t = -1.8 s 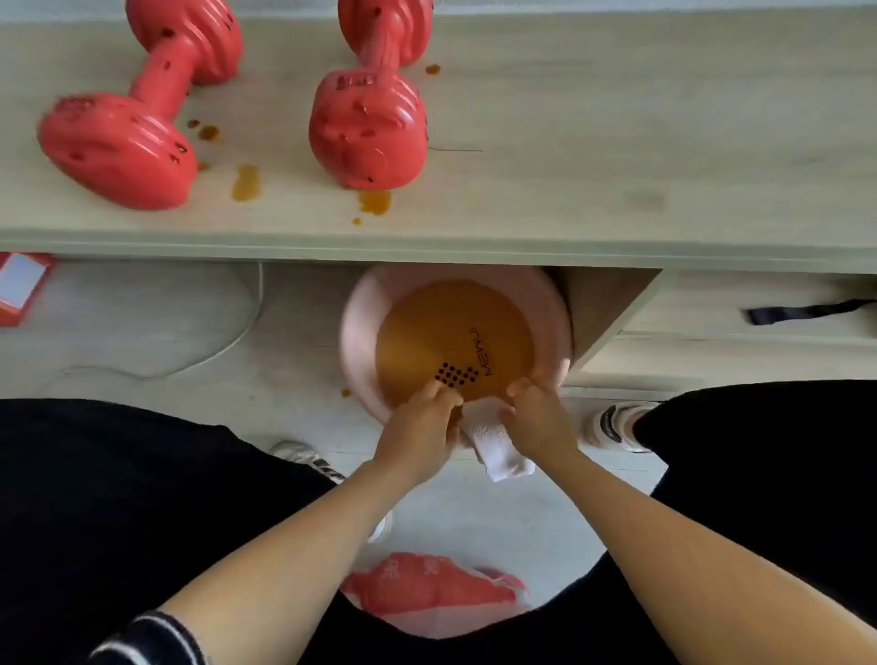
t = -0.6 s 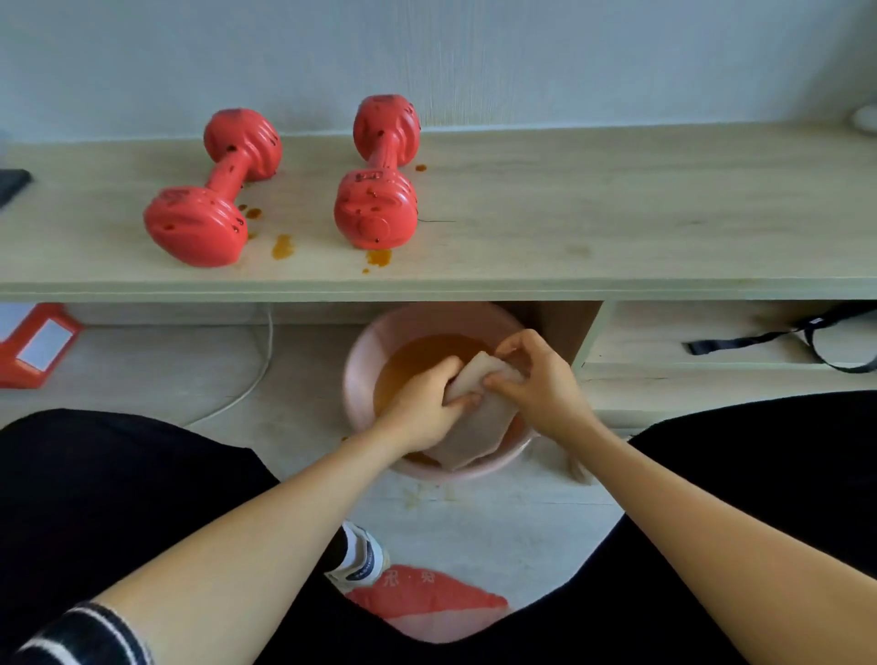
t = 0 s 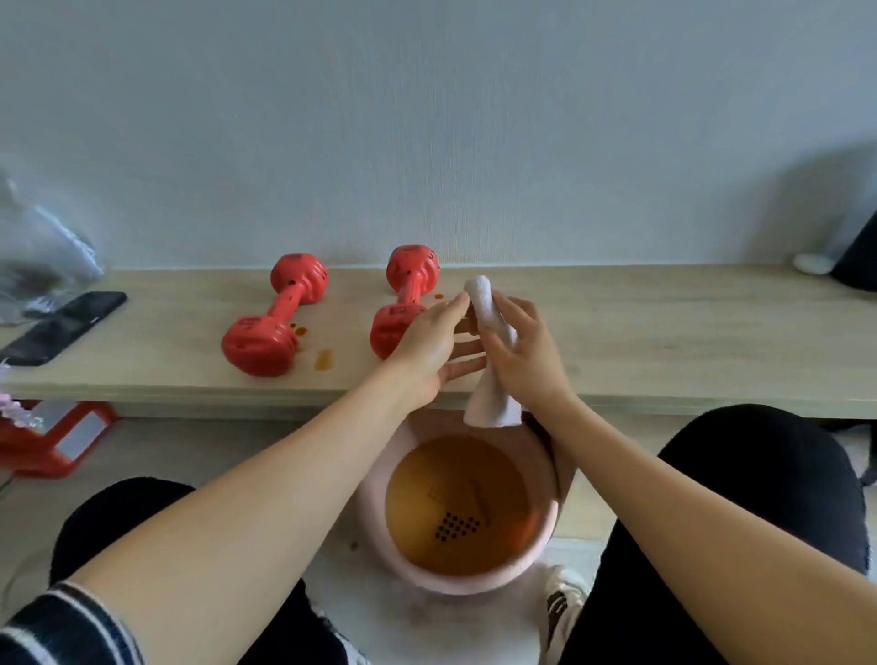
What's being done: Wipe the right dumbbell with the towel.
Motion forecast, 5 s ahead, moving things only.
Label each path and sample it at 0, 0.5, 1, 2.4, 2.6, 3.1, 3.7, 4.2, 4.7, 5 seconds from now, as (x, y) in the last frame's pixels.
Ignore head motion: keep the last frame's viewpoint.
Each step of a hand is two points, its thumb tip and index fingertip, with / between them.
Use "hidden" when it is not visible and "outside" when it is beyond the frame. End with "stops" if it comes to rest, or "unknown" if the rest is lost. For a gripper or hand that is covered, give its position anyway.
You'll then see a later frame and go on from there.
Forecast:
white towel: (491, 359) (479, 295) (446, 294) (460, 334) (476, 323) (476, 325) (468, 344) (466, 350) (462, 351) (477, 339)
red dumbbell: (407, 296) (407, 296) (410, 300) (453, 306) stops
left hand: (472, 295)/(492, 304) (407, 287)/(408, 284) (399, 353)/(406, 307) (429, 353)/(402, 297) stops
right hand: (482, 323)/(483, 294) (468, 266)/(453, 254) (433, 280)/(415, 260) (434, 302)/(417, 305) (461, 295)/(438, 284) (451, 296)/(433, 285) (463, 326)/(433, 312) (451, 320)/(422, 310) (446, 314)/(424, 310) (460, 299)/(446, 294)

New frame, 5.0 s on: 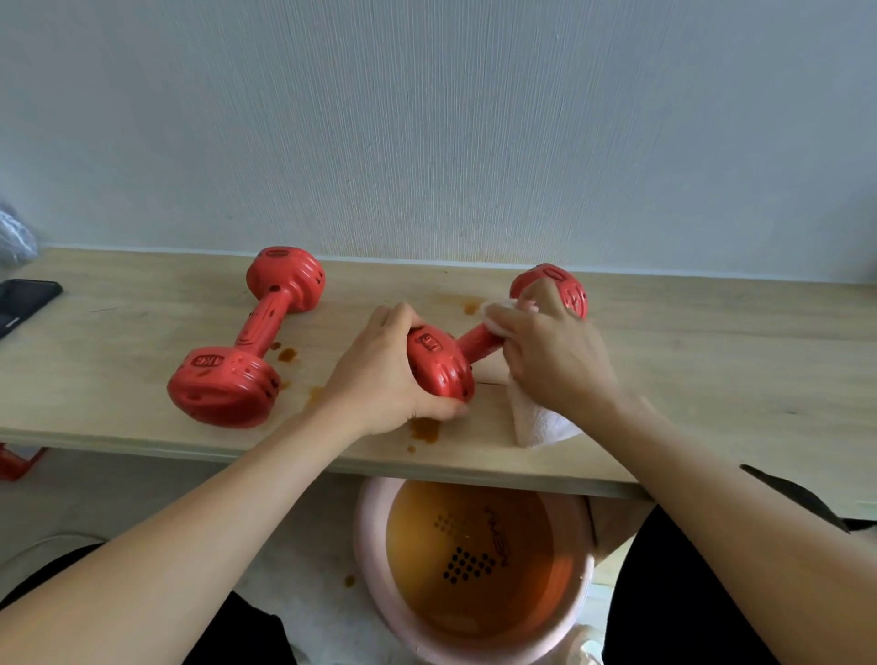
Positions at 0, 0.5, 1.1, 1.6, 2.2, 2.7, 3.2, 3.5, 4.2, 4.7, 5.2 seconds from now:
white towel: (529, 388) (509, 416) (530, 363) (524, 395) (536, 358) (536, 356) (519, 397) (531, 360) (522, 386) (513, 401) (533, 368)
red dumbbell: (489, 336) (491, 332) (486, 334) (489, 328) (481, 326) (481, 325) (470, 325) (475, 331) (475, 321) (473, 333) (474, 335)
left hand: (472, 414)/(432, 330) (476, 407)/(428, 331) (471, 365)/(423, 323) (482, 405)/(438, 324) (478, 400)/(432, 323) (476, 395)/(430, 324) (466, 376)/(410, 327) (457, 372)/(422, 334) (465, 399)/(412, 312) (458, 388)/(410, 355) (467, 396)/(402, 330)
right hand: (509, 331)/(486, 319) (490, 358)/(460, 336) (514, 315)/(484, 292) (494, 340)/(452, 320) (511, 311)/(478, 286) (518, 311)/(483, 283) (481, 353)/(434, 328) (507, 315)/(475, 296) (488, 341)/(445, 310) (481, 355)/(439, 334) (512, 317)/(474, 295)

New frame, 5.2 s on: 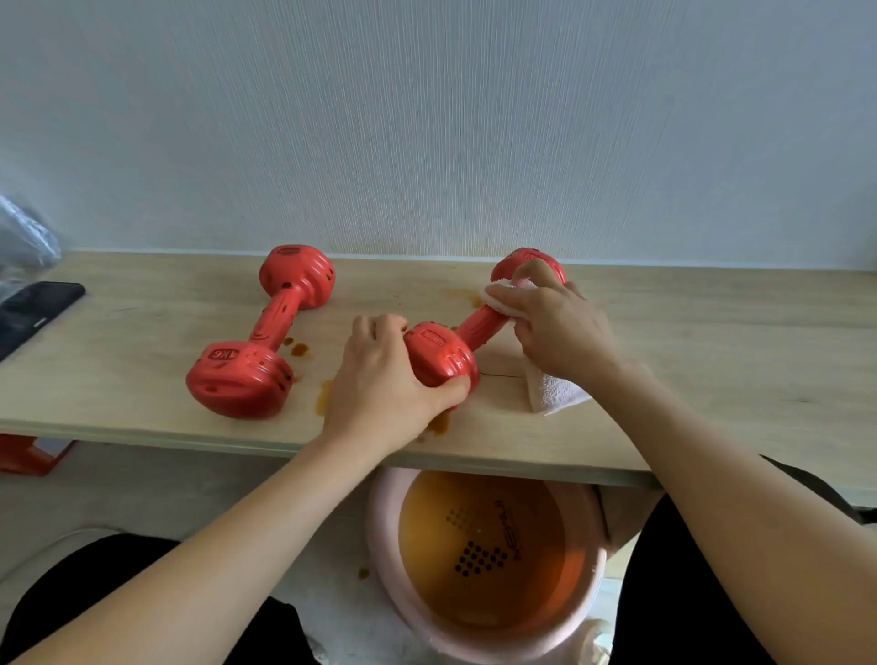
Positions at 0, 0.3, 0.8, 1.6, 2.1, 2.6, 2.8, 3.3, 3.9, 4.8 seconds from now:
white towel: (540, 359) (531, 404) (527, 394) (531, 416) (496, 401) (491, 395) (508, 358) (525, 350) (522, 396) (634, 374)
left hand: (474, 387)/(410, 323) (476, 393)/(418, 322) (476, 376)/(415, 339) (476, 385)/(414, 337) (468, 381)/(415, 347) (469, 381)/(418, 346) (472, 384)/(420, 344) (479, 396)/(423, 342) (490, 399)/(423, 344) (540, 325)/(515, 328)
right hand: (518, 309)/(480, 288) (496, 354)/(446, 329) (496, 336)/(452, 314) (475, 347)/(445, 325) (477, 332)/(468, 314) (469, 321)/(461, 305) (495, 289)/(491, 280) (501, 281)/(492, 290) (484, 337)/(455, 321) (610, 305)/(594, 315)

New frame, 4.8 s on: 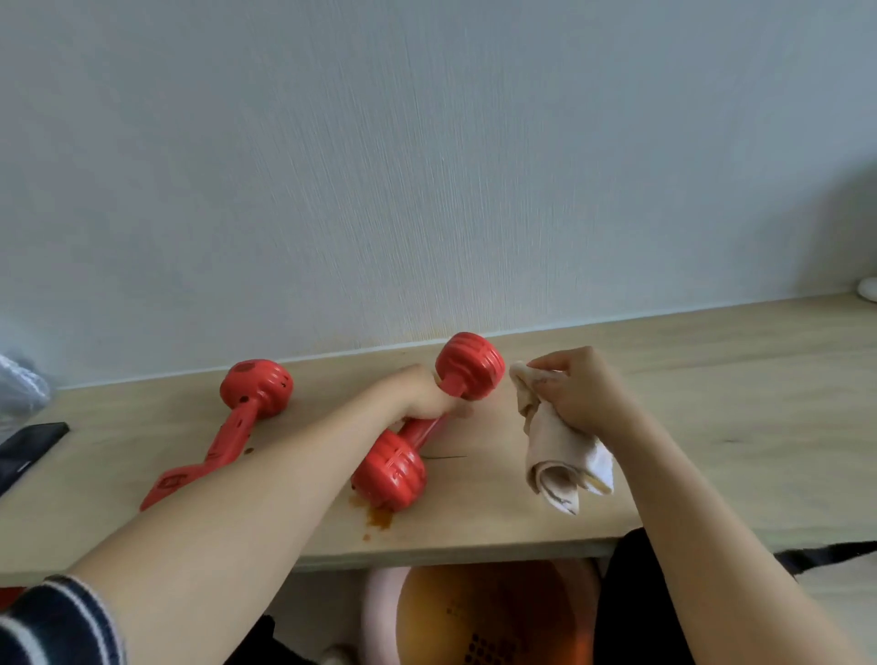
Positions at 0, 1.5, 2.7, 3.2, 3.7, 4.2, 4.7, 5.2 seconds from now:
white towel: (559, 441) (436, 366) (389, 337) (396, 340) (395, 345) (380, 360) (395, 355) (409, 354)
red dumbbell: (428, 418) (335, 393) (369, 379) stops
left hand: (474, 403)/(455, 408) (350, 341)/(353, 349) (376, 334)/(375, 337) (377, 332)/(377, 338) (375, 338)/(375, 344) (378, 330)/(370, 335) (378, 339)/(371, 341) (381, 340)/(376, 341)
right hand: (527, 379)/(513, 390) (439, 316)/(405, 289) (386, 296)/(357, 274) (376, 297)/(367, 272) (368, 293)/(360, 285) (343, 304)/(343, 295) (366, 299)/(360, 297) (386, 301)/(374, 297)

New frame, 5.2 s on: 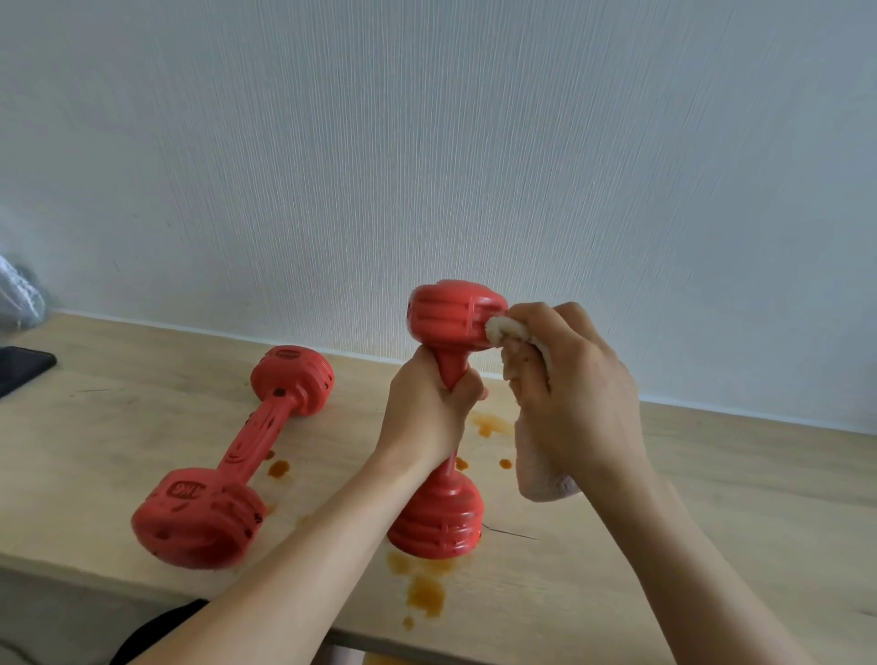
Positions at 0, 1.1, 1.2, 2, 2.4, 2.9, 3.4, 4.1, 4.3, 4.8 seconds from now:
white towel: (530, 411) (528, 409) (519, 407) (537, 414) (517, 418) (526, 425) (536, 417) (522, 421) (526, 413) (553, 425)
red dumbbell: (445, 418) (446, 423) (441, 421) (443, 423) (447, 432) (445, 442) (444, 443) (442, 440) (446, 442) (465, 447)
left hand: (472, 373)/(471, 375) (481, 378)/(475, 386) (483, 377)/(473, 389) (481, 385)/(481, 392) (483, 390)/(487, 393) (479, 399)/(481, 403) (482, 403)/(484, 409) (487, 398)/(481, 405) (490, 404)/(485, 408) (524, 420)/(512, 421)
right hand: (518, 338)/(498, 327) (536, 340)/(520, 347) (522, 330)/(506, 334) (540, 340)/(526, 344) (518, 346)/(514, 347) (519, 368)/(516, 369) (533, 352)/(510, 348) (525, 359)/(508, 339) (532, 346)/(512, 332) (547, 334)/(536, 331)

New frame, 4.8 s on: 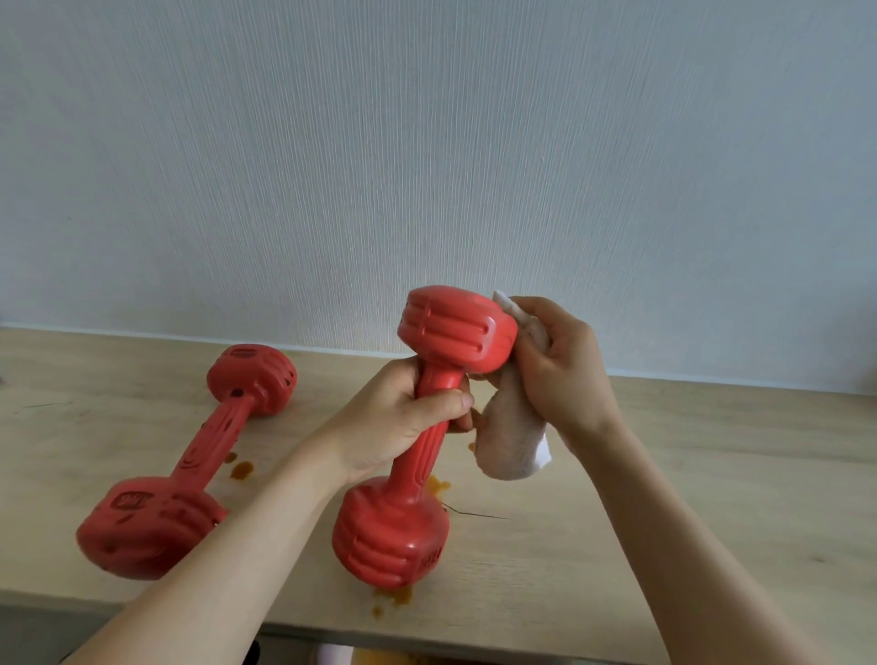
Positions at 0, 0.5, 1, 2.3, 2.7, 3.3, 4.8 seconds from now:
white towel: (513, 404) (519, 402) (501, 405) (449, 400) (444, 398) (457, 407) (463, 385)
red dumbbell: (423, 433) (395, 435) (374, 423) (376, 426) (382, 425) (389, 426) (400, 429)
left hand: (481, 402)/(469, 404) (451, 390)/(440, 412) (419, 359)/(418, 379) (418, 366)/(416, 380) (414, 368)/(416, 385) (429, 371)/(437, 365) (438, 380)/(447, 385)
right hand: (502, 314)/(492, 311) (496, 334)/(504, 318) (473, 353)/(460, 314) (443, 331)/(424, 301) (441, 327)/(419, 300) (459, 346)/(436, 310) (459, 293)/(452, 290)

